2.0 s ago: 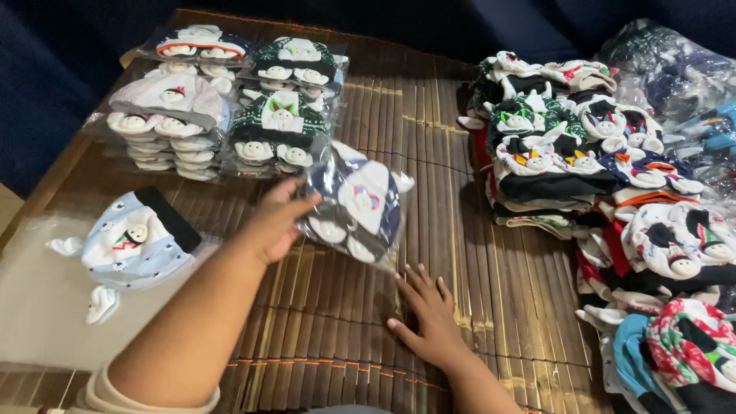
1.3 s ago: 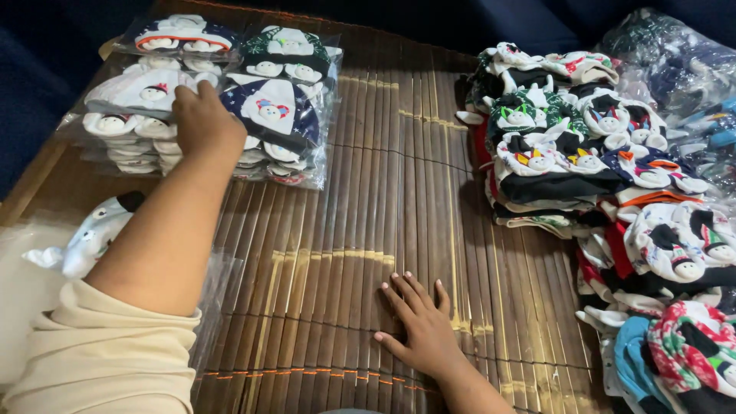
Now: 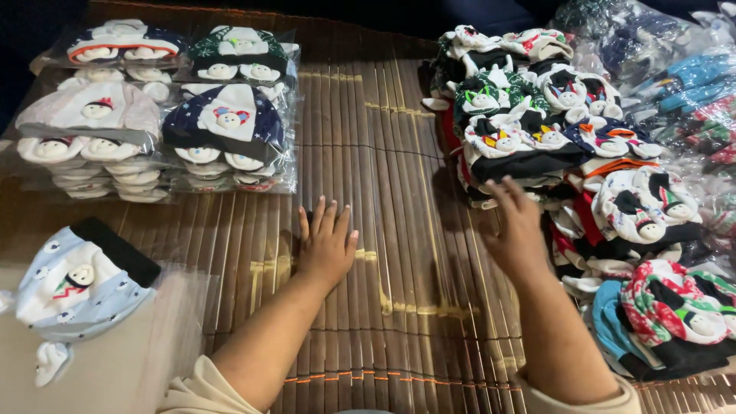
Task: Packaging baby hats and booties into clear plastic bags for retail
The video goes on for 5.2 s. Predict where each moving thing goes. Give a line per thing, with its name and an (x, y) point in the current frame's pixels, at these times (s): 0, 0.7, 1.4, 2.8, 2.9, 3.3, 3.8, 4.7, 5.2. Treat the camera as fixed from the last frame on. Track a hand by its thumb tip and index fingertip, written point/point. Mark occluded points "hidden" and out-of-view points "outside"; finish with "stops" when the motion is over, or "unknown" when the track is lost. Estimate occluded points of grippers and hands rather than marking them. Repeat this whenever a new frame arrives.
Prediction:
white eared baby hat with black brim: (523, 152) (515, 137) (511, 133) (378, 255) (381, 263) (373, 289) (376, 287) stops
white baby bootie with black cuff: (497, 137) (498, 125) hidden (355, 246) (359, 260) (352, 288) (343, 269) (292, 258) (298, 258)
white baby bootie with black cuff: (546, 135) hidden hidden (404, 248) (407, 263) (403, 278) (405, 272) (450, 260) (455, 266)
left hand: (358, 233)/(349, 207) (354, 230)/(346, 214) (353, 230)/(345, 213) (337, 232)/(339, 209) (336, 228)/(338, 213) (349, 260)/(346, 251) (346, 292)/(348, 260) (340, 277)/(344, 253) (356, 251)/(355, 226)
right hand: (482, 228)/(488, 183) (533, 150)/(527, 135) (527, 134)/(507, 131) (377, 296)/(366, 268) (374, 309)/(366, 283) (385, 318)/(387, 291) (408, 296)/(400, 286) (446, 304)/(439, 274) (408, 318)/(401, 304)

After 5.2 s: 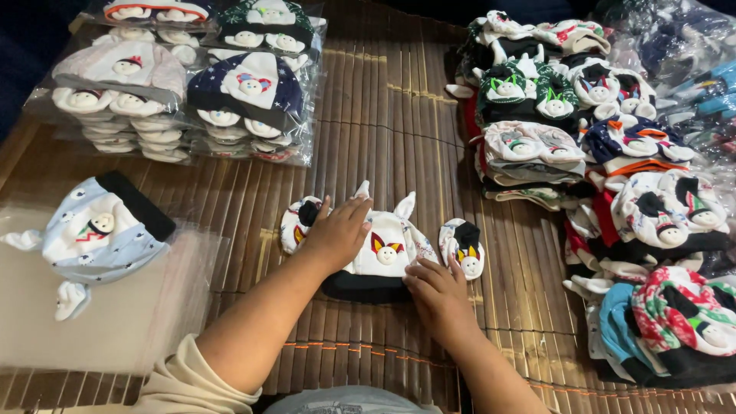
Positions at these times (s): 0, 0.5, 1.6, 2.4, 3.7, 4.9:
white eared baby hat with black brim: (383, 255) (390, 255) (397, 253) (397, 253) (405, 243) (400, 252)
white baby bootie with black cuff: (462, 248) (462, 248) (467, 246) (513, 260) hidden (432, 295)
left hand: (366, 225)/(367, 201) (390, 308)/(399, 245) (369, 294)/(393, 262) (401, 265)/(408, 240) (412, 272)/(430, 246) (377, 284)/(397, 261)
right hand: (411, 293)/(405, 279) (418, 302)/(417, 292) (452, 289)/(462, 249) (545, 266)/(533, 261) (428, 294)/(433, 282) (454, 302)/(454, 285)

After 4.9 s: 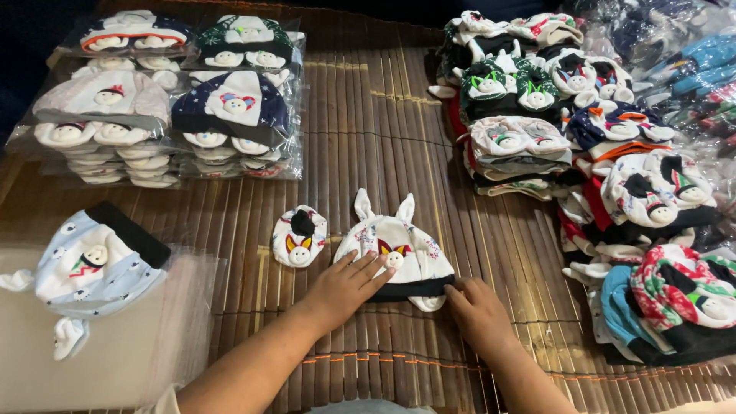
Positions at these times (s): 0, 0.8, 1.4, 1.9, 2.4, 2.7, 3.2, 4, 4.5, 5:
white baby bootie with black cuff: (299, 236) (299, 236) (297, 223) (364, 233) (445, 257) (440, 256) (373, 276) (366, 301) (358, 305) (358, 305)
left hand: (371, 292)/(390, 267) (358, 281)/(362, 277) (358, 282)/(357, 275) (362, 288)/(371, 273) (369, 292)/(382, 267) (375, 285)/(378, 274) (364, 253)/(361, 248) (347, 294)/(359, 283) (358, 306)/(368, 299) (347, 295)/(345, 294)
right hand: (450, 302)/(448, 286) (338, 266)/(335, 241) (294, 250)/(289, 234) (393, 231)/(386, 222) (470, 271)/(471, 254) (442, 285)/(450, 260) (373, 313)/(362, 284) (372, 318)/(367, 290) (441, 300)/(434, 282) (442, 305)/(436, 285)

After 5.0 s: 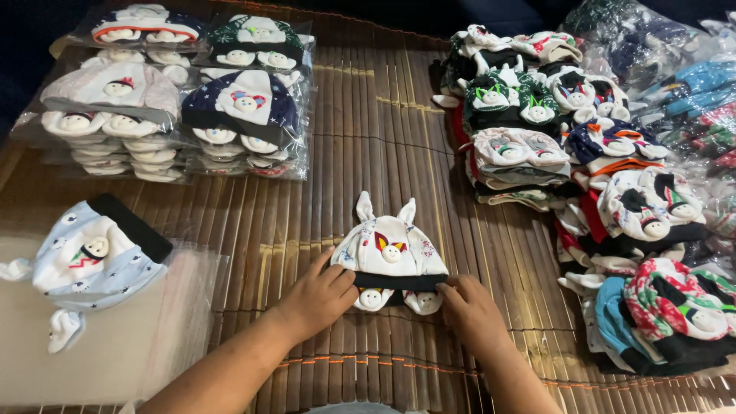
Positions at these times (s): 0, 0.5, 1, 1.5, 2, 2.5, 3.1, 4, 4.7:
left hand: (352, 291)/(350, 290) (350, 300)/(357, 295) (349, 303)/(358, 292) (340, 293)/(344, 284) (389, 254)/(378, 219) (384, 260)/(373, 219) (223, 311)/(177, 263) (180, 298)/(155, 313) (173, 302)/(162, 303)
right hand: (443, 305)/(439, 284) (440, 303)/(437, 283) (436, 303)/(433, 288) (444, 304)/(438, 287) (395, 258)/(397, 230) (389, 264)/(392, 232) (390, 269)/(394, 236) (185, 317)/(172, 271) (184, 289)/(180, 271)

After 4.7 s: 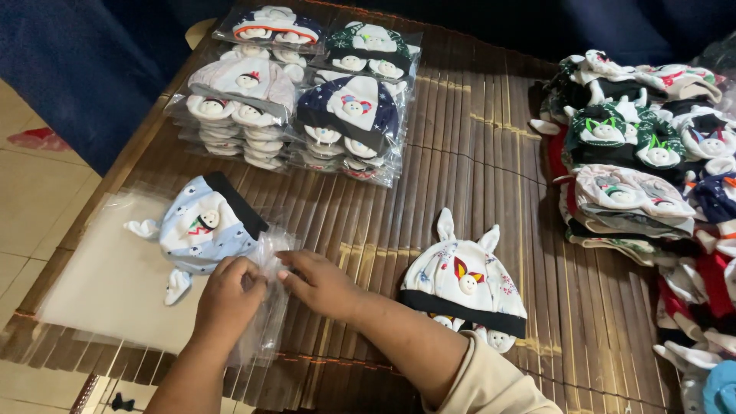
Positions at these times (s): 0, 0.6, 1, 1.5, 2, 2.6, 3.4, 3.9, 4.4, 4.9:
clear plastic bag: (178, 276) (184, 276) (193, 281) (293, 284) (404, 257) (465, 274) (476, 283) (465, 293) (452, 289) (421, 288)
light blue baby hat with black brim: (209, 224) (209, 224) (209, 224) (217, 217) (218, 203) (220, 201) (230, 195) (240, 203) stops
left hand: (263, 285)/(255, 284) (269, 278)/(265, 276) (268, 275)/(266, 250) (287, 273)/(282, 237) (294, 264)/(294, 227) (195, 272)/(140, 263) (211, 271)/(164, 260) (343, 261)/(309, 221) (422, 298)/(415, 259) (389, 302)/(390, 261)
right hand: (281, 277)/(279, 259) (274, 269)/(263, 244) (296, 265)/(286, 263) (372, 244)/(371, 237) (476, 247)/(483, 238) (536, 286)/(543, 272) (544, 301)/(546, 288) (517, 326)/(519, 311) (523, 323)/(544, 303) (505, 317)/(521, 315)

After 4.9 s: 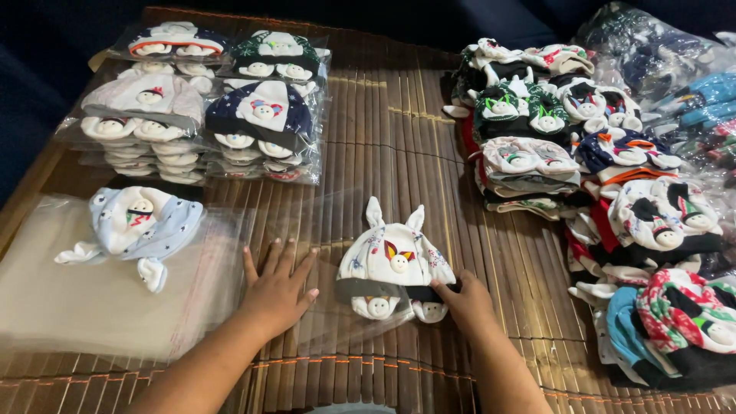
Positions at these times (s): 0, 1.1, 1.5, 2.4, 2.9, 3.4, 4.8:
white eared baby hat with black brim: (396, 262) (446, 274) (443, 270) (441, 262) (433, 265) (441, 260) (462, 264)
white baby bootie with black cuff: (376, 307) (449, 320) (453, 316) hidden hidden hidden hidden
clear plastic bag: (339, 270) (333, 260) (333, 260) (333, 260) (329, 267) (328, 245) (347, 224)
left hand: (315, 290)/(313, 252) (428, 292)/(439, 288) (421, 295)/(438, 288) (426, 294)/(433, 278) (352, 346)/(359, 305) (353, 297)/(356, 277) (365, 286)/(365, 274)
right hand: (432, 286)/(448, 282) (466, 279)/(498, 270) (469, 272)/(491, 255) (432, 313)/(439, 270) (449, 310)/(443, 274) (459, 304)/(463, 267) (479, 307)/(489, 272)

